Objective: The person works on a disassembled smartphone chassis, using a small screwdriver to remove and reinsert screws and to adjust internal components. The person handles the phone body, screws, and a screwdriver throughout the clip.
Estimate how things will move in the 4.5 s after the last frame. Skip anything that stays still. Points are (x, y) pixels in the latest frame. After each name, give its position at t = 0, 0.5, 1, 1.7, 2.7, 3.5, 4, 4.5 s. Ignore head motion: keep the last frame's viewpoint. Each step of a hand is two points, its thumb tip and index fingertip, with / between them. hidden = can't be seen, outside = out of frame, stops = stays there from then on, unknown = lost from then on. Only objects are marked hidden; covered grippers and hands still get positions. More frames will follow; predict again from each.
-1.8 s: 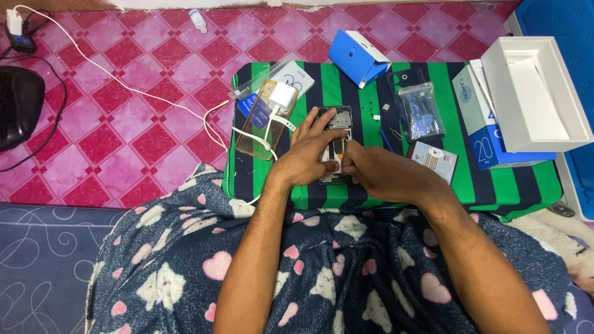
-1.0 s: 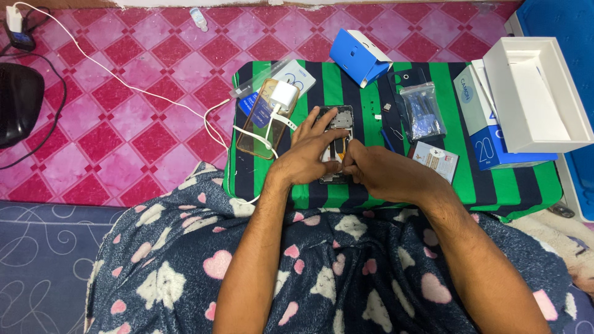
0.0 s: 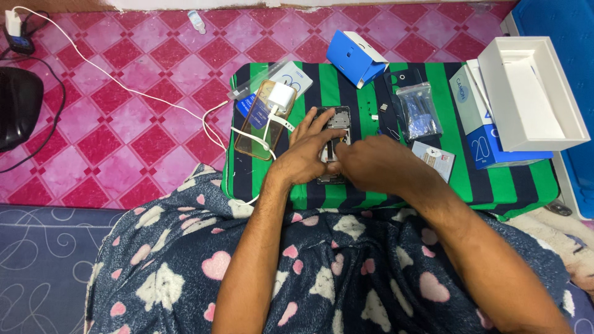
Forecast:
small black screwdriver: hidden hidden hidden hidden hidden (413, 117) (391, 113) hidden
right hand: (334, 168)/(354, 164) (329, 177)/(347, 164) (334, 171)/(352, 164) (333, 175)/(353, 169) (343, 159)/(357, 166) (404, 118)/(408, 122) (388, 114)/(388, 114) (373, 121)/(383, 121)

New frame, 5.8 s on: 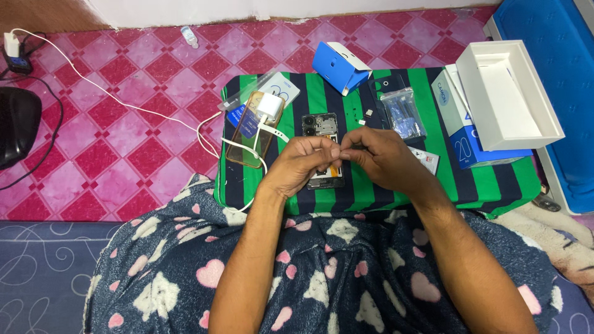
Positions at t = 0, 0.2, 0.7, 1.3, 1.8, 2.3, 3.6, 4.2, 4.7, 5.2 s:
small black screwdriver: hidden hidden hidden (382, 125) (364, 125) (361, 130) (363, 137) (363, 139) (371, 134) (385, 130)
left hand: (334, 152)/(338, 155) (335, 150)/(339, 154) (337, 147)/(343, 143) (324, 135)/(331, 130) (321, 131)/(329, 131) (320, 131)/(329, 131) (324, 130)/(334, 132) (327, 130)/(338, 131) (332, 131)/(343, 135) (314, 147)/(306, 142)
right hand: (342, 155)/(345, 149) (343, 153)/(343, 147) (347, 146)/(349, 139) (363, 132)/(353, 124) (360, 129)/(354, 124) (358, 133)/(357, 125) (357, 139)/(362, 134) (353, 141)/(364, 135) (363, 135)/(374, 130) (378, 130)/(385, 127)

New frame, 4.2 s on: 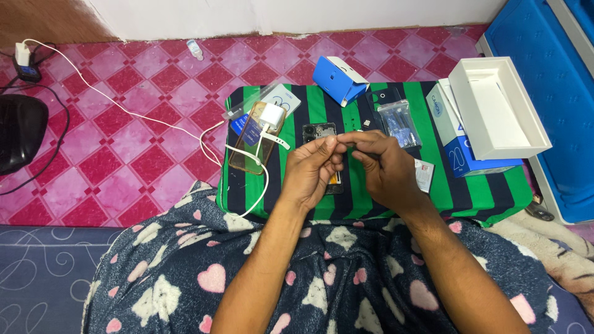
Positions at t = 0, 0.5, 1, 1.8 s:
small black screwdriver: (364, 148) (372, 144) (384, 140) (354, 173)
left hand: (329, 139)/(339, 141) (334, 141)/(344, 145) (316, 156)/(309, 151) (330, 213)/(331, 194)
right hand: (354, 150)/(365, 145) (364, 144)/(375, 140) (378, 140)/(385, 137) (351, 174)/(355, 171)

